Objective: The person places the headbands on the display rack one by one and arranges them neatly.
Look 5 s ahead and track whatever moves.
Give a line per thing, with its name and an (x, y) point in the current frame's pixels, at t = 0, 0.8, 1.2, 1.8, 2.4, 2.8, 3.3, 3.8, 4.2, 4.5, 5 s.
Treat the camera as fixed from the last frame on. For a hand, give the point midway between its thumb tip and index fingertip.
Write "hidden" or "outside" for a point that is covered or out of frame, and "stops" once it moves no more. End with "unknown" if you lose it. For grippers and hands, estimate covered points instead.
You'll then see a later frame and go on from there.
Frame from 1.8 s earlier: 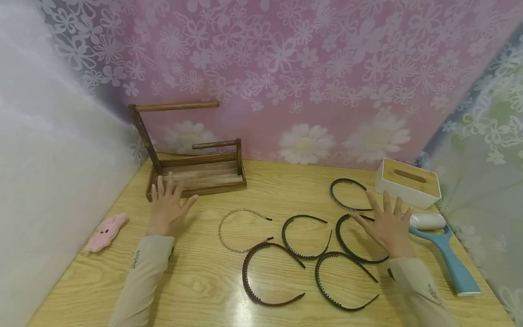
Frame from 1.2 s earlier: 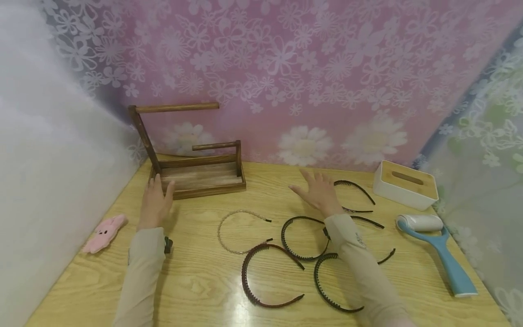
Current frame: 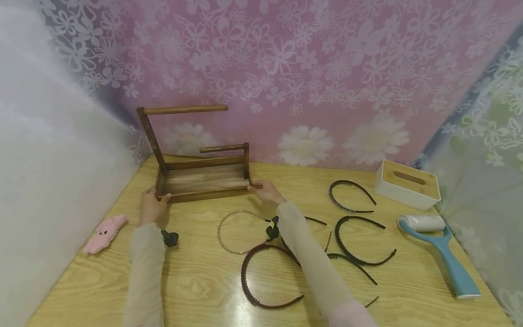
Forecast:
wooden display rack: (203, 171) (247, 177) (266, 178) (278, 181) (281, 181) (285, 181) stops
blue beaded headband: (351, 196) (351, 196) (351, 196) (351, 196) (351, 196) (351, 196) (351, 196) (351, 196) (351, 196) (355, 194) (352, 184)
left hand: (167, 190) (208, 193) (226, 192) (239, 195) (241, 196) stops
right hand: (255, 184) (297, 193) (317, 198) (330, 202) (334, 205) (339, 205) (339, 206) (339, 204) (347, 204) (347, 200) (363, 180)

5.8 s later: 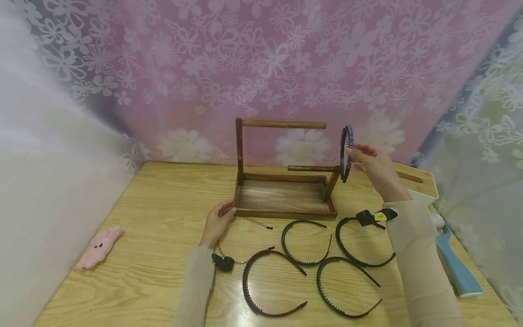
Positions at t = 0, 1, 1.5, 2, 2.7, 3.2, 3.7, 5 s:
blue beaded headband: (346, 153) (264, 139) (246, 139) stops
black toothed headband: (365, 242) (365, 242) (365, 242) (365, 242) (365, 242) (365, 242) (365, 242) (363, 219)
right hand: (352, 146) (274, 141) (252, 145) (258, 170) (300, 208) (353, 242) (367, 262) (374, 224)

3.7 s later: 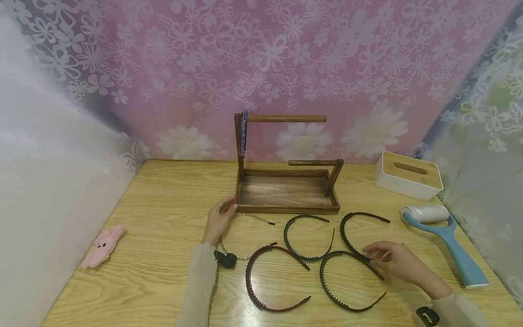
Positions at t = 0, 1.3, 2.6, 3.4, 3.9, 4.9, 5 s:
black toothed headband: (369, 236) (366, 214) (330, 139) (292, 138) (258, 135) (250, 133) (250, 133)
right hand: (370, 257) (377, 219) (340, 137) (294, 139) (267, 139) (263, 160) (267, 167)

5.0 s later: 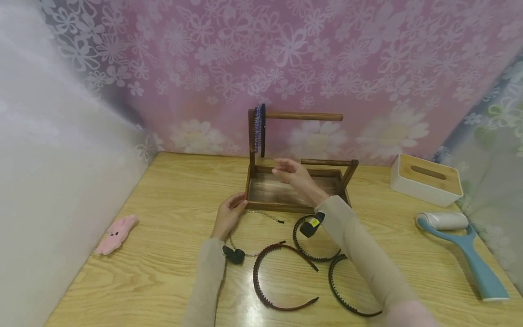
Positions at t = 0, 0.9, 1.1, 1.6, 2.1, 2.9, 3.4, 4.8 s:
dark beaded toothed headband: (318, 238) (318, 238) (318, 238) (318, 237) (320, 236) (330, 216) (348, 213) (359, 146)
right hand: (279, 165) (313, 249) (320, 257) (323, 262) (323, 259) (341, 230) (360, 220) (361, 150)

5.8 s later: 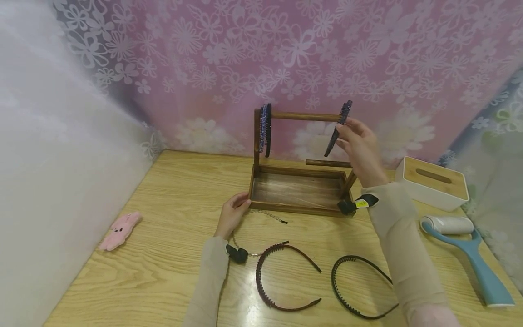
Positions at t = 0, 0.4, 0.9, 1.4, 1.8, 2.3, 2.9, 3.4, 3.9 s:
dark beaded toothed headband: (338, 128) (313, 126) (279, 129) (273, 129) stops
right hand: (343, 123) (318, 122) (287, 130) (279, 134) (281, 157) (296, 197) (334, 226) (353, 277) (347, 309)

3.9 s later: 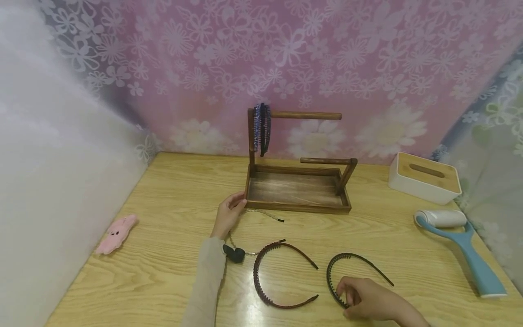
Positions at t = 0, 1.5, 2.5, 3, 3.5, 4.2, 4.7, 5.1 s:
black toothed headband: (359, 282) (358, 213) (358, 155) (348, 139) (342, 124) (291, 127) (272, 128) (272, 128)
right hand: (345, 305) (367, 215) (363, 164) (354, 139) (344, 126) (298, 132) (279, 135) (278, 146)

